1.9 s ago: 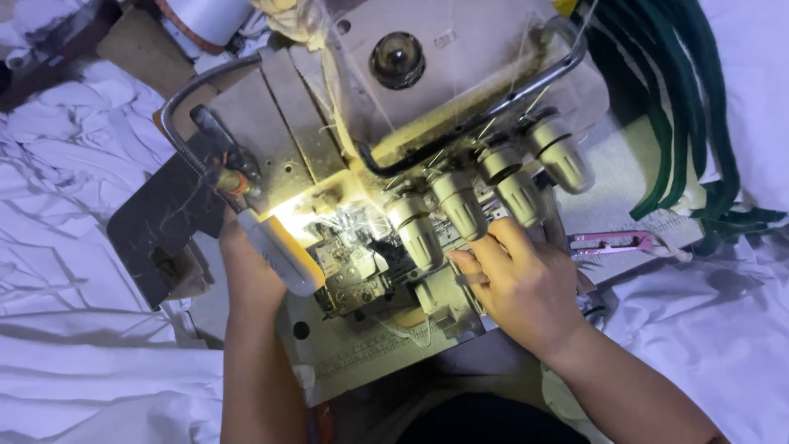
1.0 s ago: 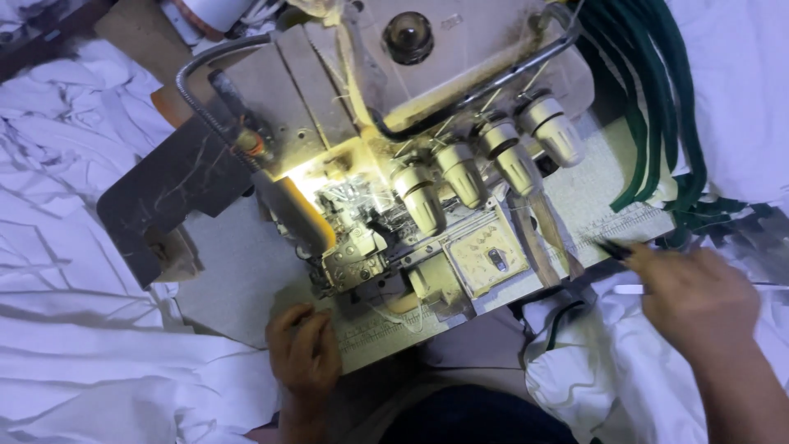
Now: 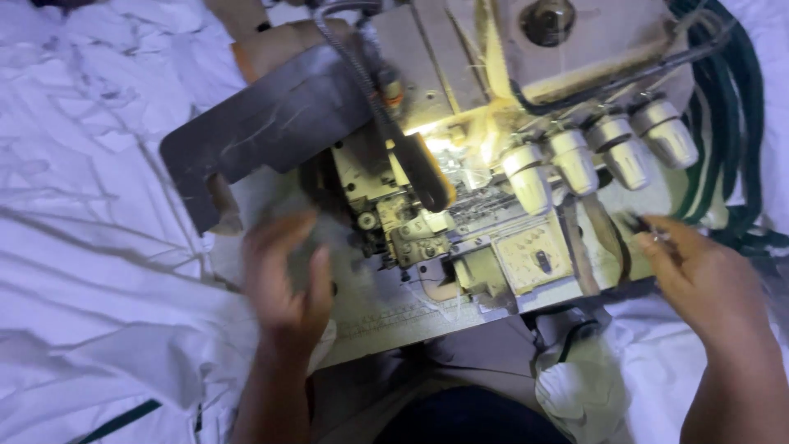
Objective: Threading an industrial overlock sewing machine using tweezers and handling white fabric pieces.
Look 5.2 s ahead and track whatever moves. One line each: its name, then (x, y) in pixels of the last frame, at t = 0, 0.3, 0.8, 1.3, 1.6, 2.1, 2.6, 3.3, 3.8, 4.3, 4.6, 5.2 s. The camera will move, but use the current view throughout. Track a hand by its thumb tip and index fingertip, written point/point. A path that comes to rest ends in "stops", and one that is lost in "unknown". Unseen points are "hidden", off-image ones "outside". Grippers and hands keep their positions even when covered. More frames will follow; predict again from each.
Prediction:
pink thread snips: (647, 228) (624, 194) (625, 219) stops
left hand: (318, 249)/(308, 228) (407, 182)/(384, 120) (411, 163)/(377, 103) (416, 159)/(368, 112) (400, 149)/(361, 113) (392, 171)/(368, 112) (411, 172)/(382, 109) (396, 162)/(386, 126) (391, 171)/(385, 125) (412, 189)/(395, 146) (393, 166)/(388, 135) (342, 164)/(339, 147)
right hand: (647, 242)/(650, 220) (639, 215)/(637, 180) (598, 263)/(581, 249) (596, 262)/(579, 255) (587, 263)/(579, 255) (596, 266)/(581, 253) (594, 262)/(584, 251) (599, 266)/(592, 252) (600, 263)/(587, 251) (597, 267)/(589, 250) (597, 267)/(591, 252) (593, 262)/(583, 251)

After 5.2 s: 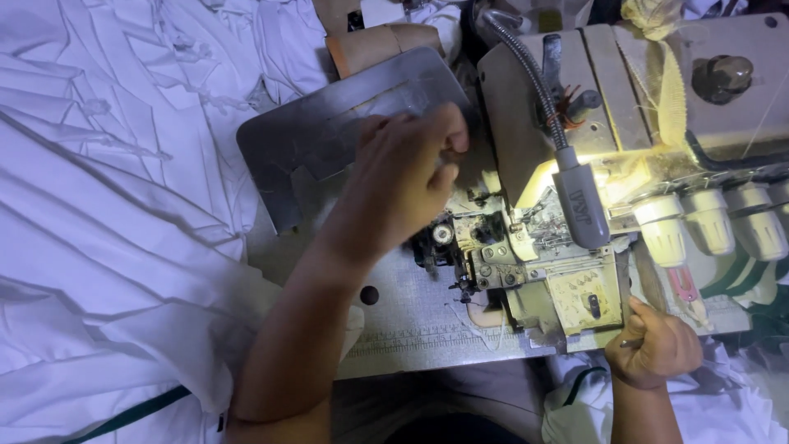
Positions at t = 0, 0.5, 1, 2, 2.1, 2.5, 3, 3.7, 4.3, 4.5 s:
metal tweezers: (624, 290) (623, 288) (622, 285) (622, 285) (623, 287) (625, 286) (624, 284) (650, 283) (657, 287) (657, 292)
white tuft of lint and thread: hidden hidden hidden (419, 121) (412, 120) (394, 129) (412, 105) stops
left hand: (442, 174)/(456, 159) (482, 191)/(487, 143) (491, 186)/(489, 109) (406, 132)/(420, 102) (395, 131)/(411, 109) (350, 122)/(385, 104) (485, 200)/(483, 177) (489, 181)/(496, 170) (468, 162)/(457, 158) (480, 212)/(472, 186)
right hand: (644, 316)/(631, 302) (643, 317)/(630, 299) (638, 317)/(630, 302) (641, 318)/(628, 302) (640, 317)/(628, 304) (637, 312)/(632, 297) (630, 310)/(630, 297) (654, 288)/(657, 293) (676, 293)/(680, 292) (666, 291)/(672, 294)

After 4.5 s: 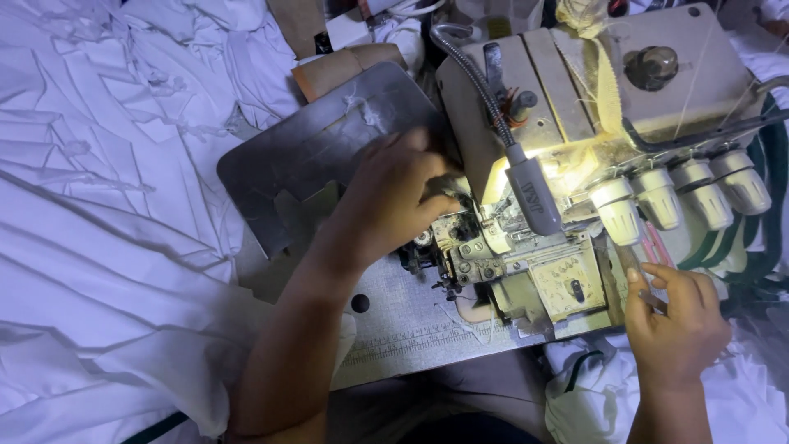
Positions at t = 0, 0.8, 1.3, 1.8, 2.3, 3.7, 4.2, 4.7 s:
metal tweezers: (634, 269) (609, 270) (618, 275) (630, 270) (628, 272) (529, 356) (528, 257) (558, 293)
cream hinged looper cover: (560, 289) (560, 289) (560, 289) (560, 289) (560, 289) (562, 289) (549, 243) (573, 241)
white thread tails: hidden hidden hidden hidden hidden (383, 191) (398, 222) (440, 250)
left hand: (453, 210)/(442, 185) (402, 143)/(403, 126) (429, 181)/(444, 165) (436, 178)/(446, 163) (433, 172)/(443, 148) (388, 166)/(392, 165) (380, 239)/(375, 218) (420, 338)/(415, 320)
right hand: (642, 267)/(648, 269) (621, 272)/(626, 270) (619, 274)/(623, 271) (638, 270)/(642, 269) (635, 271)/(642, 272) (529, 342)/(547, 318) (546, 226)/(555, 234) (546, 298)/(560, 286)

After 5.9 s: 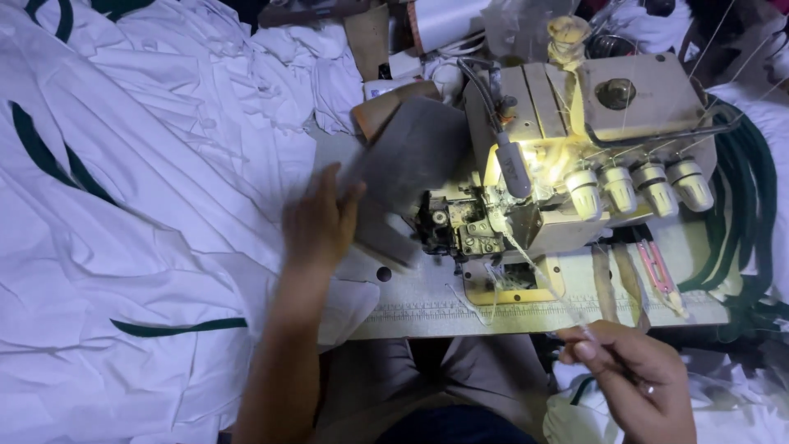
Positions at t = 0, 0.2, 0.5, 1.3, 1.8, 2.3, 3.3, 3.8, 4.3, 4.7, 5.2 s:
pink thread snips: (655, 268) (655, 268) (655, 268) (655, 268) (669, 246) (518, 256) (680, 269) (686, 280) (687, 263) (698, 289) (698, 289)
metal tweezers: (610, 355) (538, 376) (456, 400) (621, 292) (591, 300) stops
hinged steel cloth plate: (404, 173) (438, 190) (445, 190) stops
brown cardboard thread cone: (388, 107) (388, 107) (388, 107) (388, 107) (388, 107) (388, 107) (388, 107) (459, 51) (475, 51) stops
white thread tails: (542, 277) (449, 307) (450, 258) (450, 258) (438, 246) (448, 248) hidden hidden hidden hidden hidden
left hand: (358, 185)/(340, 166) (389, 206)/(395, 195) (389, 201)/(387, 181) (478, 239)/(456, 199) (454, 202)/(453, 198) (441, 275)/(440, 270) (352, 151)/(336, 128) (417, 72)/(423, 50) (415, 79)/(410, 76) (393, 136)/(388, 134) (496, 338)/(519, 328)
right hand: (580, 351)/(566, 332) (430, 436)/(423, 352) (448, 382)/(444, 334) (570, 326)/(558, 305) (680, 264)/(679, 251) (516, 268)/(518, 239) (682, 295)/(677, 270) (713, 309)/(721, 296) (663, 274)/(666, 259) (616, 232)/(611, 237) (612, 268)/(588, 257)

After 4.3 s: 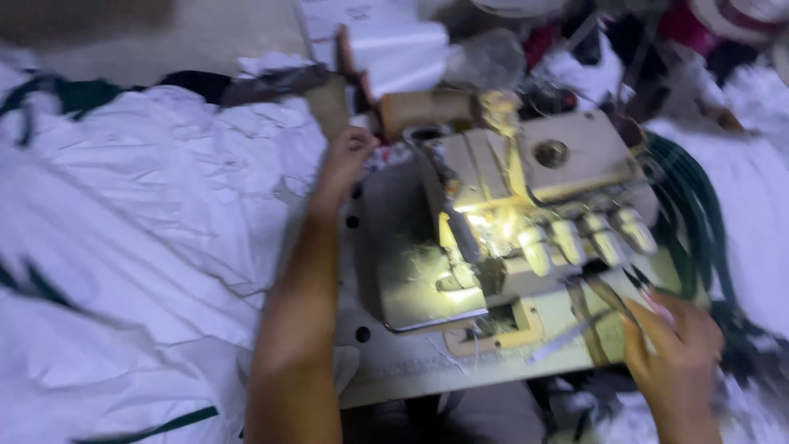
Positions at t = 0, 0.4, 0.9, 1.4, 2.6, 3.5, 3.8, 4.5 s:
pink thread snips: (653, 300) (666, 322) stops
thin white rod with plastic clip: hidden hidden (607, 277) (553, 315) (537, 292) (539, 299) stops
left hand: (374, 142)/(370, 140) (358, 198)/(354, 195) (471, 403)/(492, 390) (424, 374)/(423, 364) (344, 205)/(363, 182) (330, 333)/(330, 297) (365, 178)/(374, 171) (379, 178)/(391, 169)
right hand: (630, 315)/(630, 300) (579, 277)/(575, 282) (581, 312)/(557, 302) (463, 387)/(459, 362) (431, 370)/(445, 325) (440, 394)/(436, 367) (536, 364)/(541, 346) (616, 310)/(618, 301)

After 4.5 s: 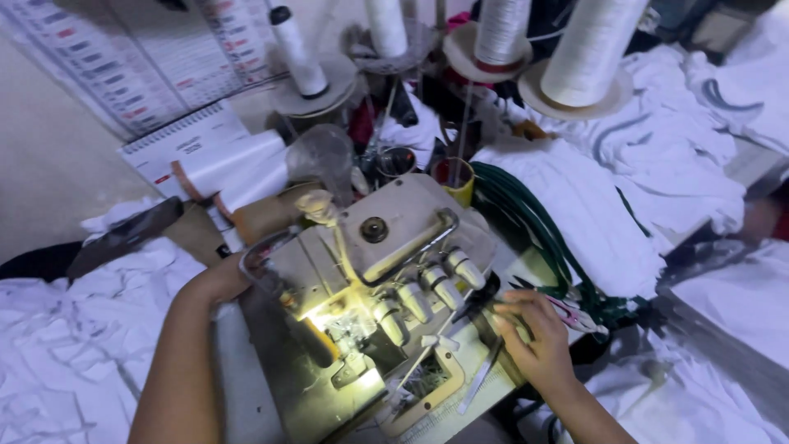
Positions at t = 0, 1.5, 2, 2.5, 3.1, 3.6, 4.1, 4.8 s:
right hand: (500, 318)/(498, 309) (485, 237)/(487, 222) (478, 206)/(469, 200) (436, 187)/(422, 187) (434, 172)/(429, 174) unknown

